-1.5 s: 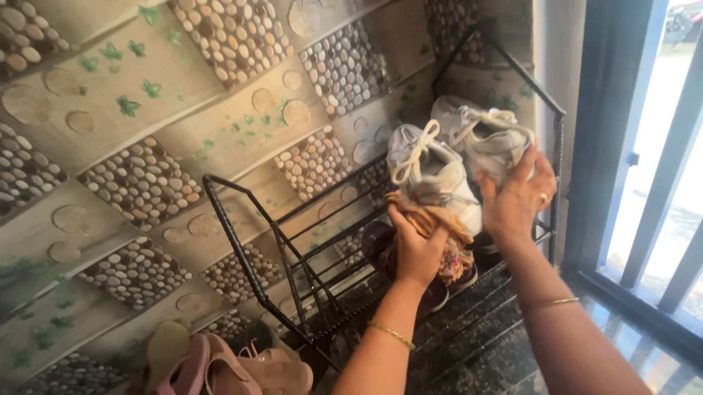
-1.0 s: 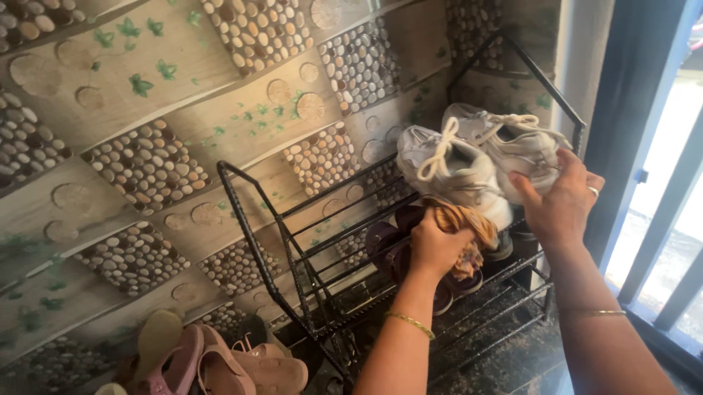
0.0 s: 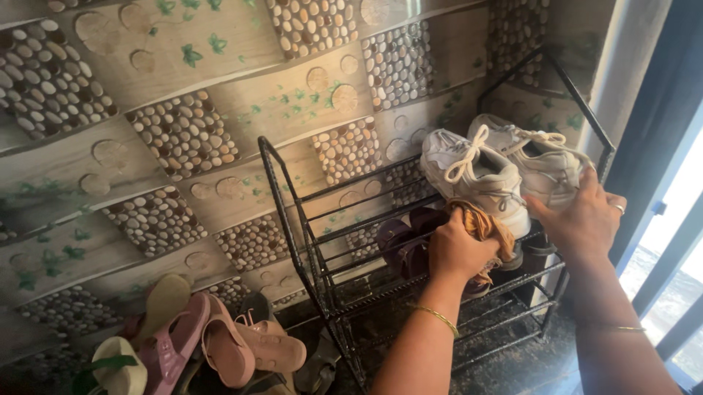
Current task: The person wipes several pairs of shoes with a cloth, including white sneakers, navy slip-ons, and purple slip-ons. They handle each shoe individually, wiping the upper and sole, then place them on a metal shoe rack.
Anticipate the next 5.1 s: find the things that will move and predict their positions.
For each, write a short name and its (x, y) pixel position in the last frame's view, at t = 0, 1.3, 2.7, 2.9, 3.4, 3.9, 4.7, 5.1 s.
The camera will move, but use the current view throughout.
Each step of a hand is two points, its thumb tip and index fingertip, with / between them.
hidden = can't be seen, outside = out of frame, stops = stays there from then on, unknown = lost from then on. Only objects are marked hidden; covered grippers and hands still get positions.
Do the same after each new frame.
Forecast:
orange patterned cloth: (485, 233) (477, 229) (242, 297) (192, 332) (162, 378) outside outside outside
left hand: (503, 235)/(470, 216) (492, 226)/(470, 220) (242, 299)/(230, 294) (177, 346)/(170, 312) (159, 382)/(138, 352) outside outside outside
right hand: (526, 202)/(589, 167) (525, 201)/(572, 180) (252, 288)/(247, 274) (205, 285)/(195, 288) (140, 347)/(151, 336) outside outside outside

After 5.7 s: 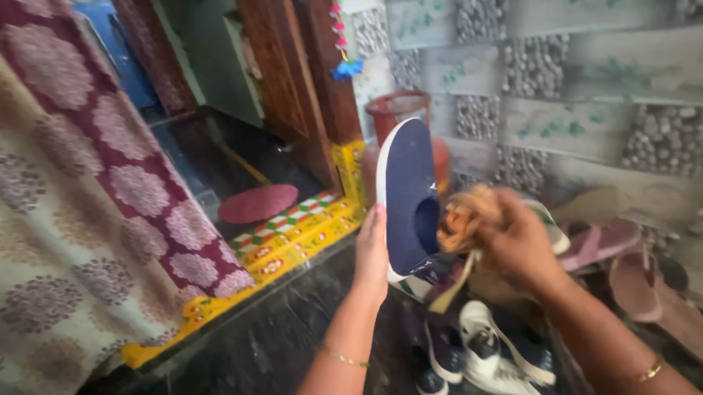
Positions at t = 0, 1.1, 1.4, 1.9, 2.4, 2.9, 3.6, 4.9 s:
orange patterned cloth: (466, 219) (287, 202) (286, 194) (326, 161) (397, 138) (383, 144) (406, 254) (401, 223)
navy slip-on shoe: (409, 203) (327, 239) (317, 218) (344, 240) (384, 229) (376, 225) (332, 222) (354, 214)
left hand: (378, 208)/(387, 201) (314, 237)/(318, 210) (301, 230)/(318, 211) (329, 235)/(339, 220) (362, 230)/(377, 216) (351, 224)/(367, 212) (300, 213)/(334, 199) (361, 225)/(343, 218)
right hand: (479, 227)/(479, 198) (297, 201)/(287, 176) (315, 215)/(304, 189) (343, 165)/(338, 142) (406, 157)/(391, 132) (389, 177)/(381, 154) (414, 245)/(405, 217) (414, 226)/(414, 210)

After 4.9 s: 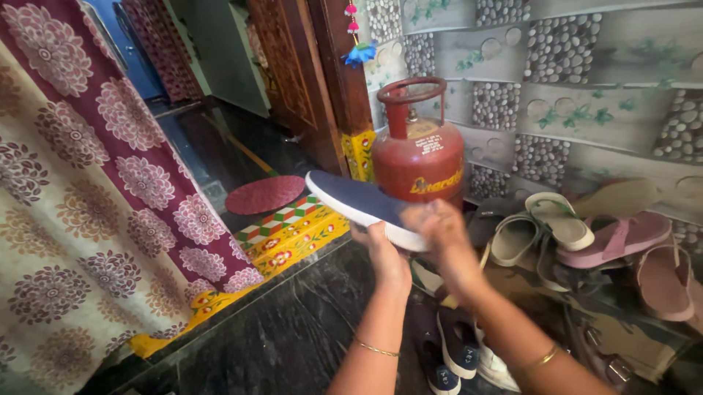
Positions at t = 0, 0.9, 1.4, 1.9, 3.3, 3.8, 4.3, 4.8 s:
orange patterned cloth: (417, 217) (429, 220) (415, 224) (439, 209) (452, 252) (508, 174) (466, 209) (470, 220)
navy slip-on shoe: (368, 208) (387, 216) (379, 221) (399, 203) (405, 215) (460, 245) (419, 221) (420, 202)
left hand: (375, 219)/(355, 212) (371, 222)/(384, 203) (353, 223)/(376, 208) (390, 222)/(399, 218) (386, 219)/(395, 215) (442, 247)/(447, 239) (390, 220)/(415, 216) (397, 208)/(398, 202)
right hand: (432, 221)/(431, 204) (432, 224)/(434, 201) (425, 229)/(427, 211) (426, 239)/(423, 220) (448, 250)/(444, 230) (498, 201)/(492, 173) (469, 217)/(470, 192) (444, 255)/(452, 201)

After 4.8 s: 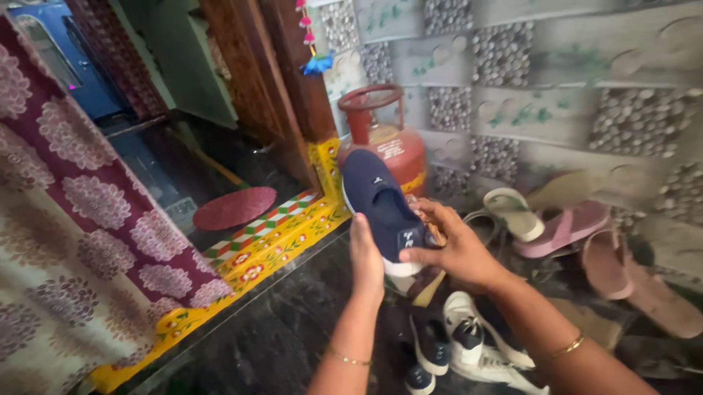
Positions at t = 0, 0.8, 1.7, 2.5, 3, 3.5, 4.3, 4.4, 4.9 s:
orange patterned cloth: (428, 223) outside outside (523, 157) (397, 243) (481, 294) (462, 265) (439, 250) (340, 212)
navy slip-on shoe: (382, 208) outside outside hidden hidden hidden hidden hidden hidden
navy slip-on shoe: (504, 335) (504, 335) (504, 335) (504, 335) (504, 335) (504, 335) (467, 286) (433, 270) (314, 247)
left hand: (361, 216)/(363, 209) outside outside (474, 201)/(471, 162) (377, 261)/(371, 243) (433, 296)/(428, 275) (428, 282)/(428, 282) (413, 275)/(420, 289) (308, 242)/(320, 227)
right hand: (406, 258)/(411, 206) outside outside (521, 186)/(511, 156) (389, 243)/(387, 235) (475, 308)/(478, 299) (459, 274)/(461, 267) (434, 263)/(434, 244) (360, 221)/(348, 194)

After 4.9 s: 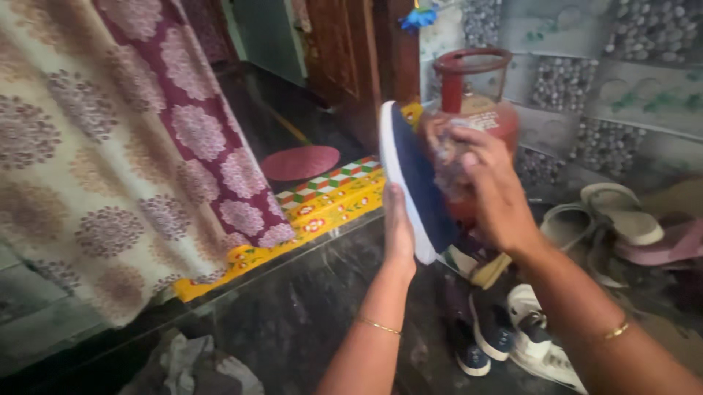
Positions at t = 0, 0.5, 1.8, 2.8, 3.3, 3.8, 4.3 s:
orange patterned cloth: (448, 154) (418, 186) (466, 171) (473, 178) (449, 191) (455, 198) (426, 208)
navy slip-on shoe: (415, 184) (390, 175) (467, 243) (443, 227) (431, 225) (406, 212) (376, 203)
left hand: (393, 186)/(400, 177) (387, 193)/(405, 186) (437, 194)/(457, 194) (390, 182)/(439, 179) (379, 188)/(415, 176) (350, 205)/(367, 179) (338, 218)/(358, 186)
right hand: (469, 165)/(459, 137) (419, 225)/(407, 188) (470, 192)/(483, 172) (473, 190)/(464, 162) (457, 207)/(440, 189) (464, 195)/(449, 191) (433, 223)/(427, 196)

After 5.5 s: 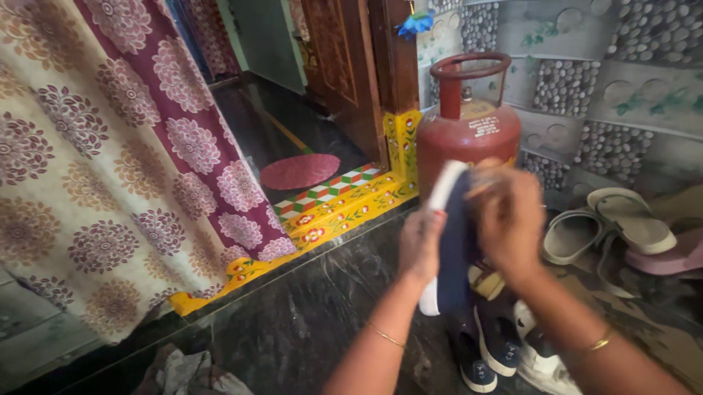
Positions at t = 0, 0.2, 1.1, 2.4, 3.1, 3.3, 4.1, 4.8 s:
orange patterned cloth: (485, 189) (504, 181) (408, 227) (455, 198) (424, 215) (506, 170) (582, 224) hidden
navy slip-on shoe: (450, 239) (468, 245) (378, 217) (407, 203) (426, 200) (461, 236) (508, 164) outside
left hand: (442, 210)/(443, 216) (463, 226)/(453, 200) (339, 196)/(359, 187) (378, 200)/(416, 189) (410, 211)/(433, 211) (443, 226)/(453, 233) (522, 215)/(476, 173) unknown
right hand: (490, 187)/(491, 176) (502, 195)/(509, 180) (422, 270)/(399, 251) (455, 205)/(459, 189) (430, 229)/(420, 213) (512, 177)/(508, 159) (573, 190)/(574, 173) unknown

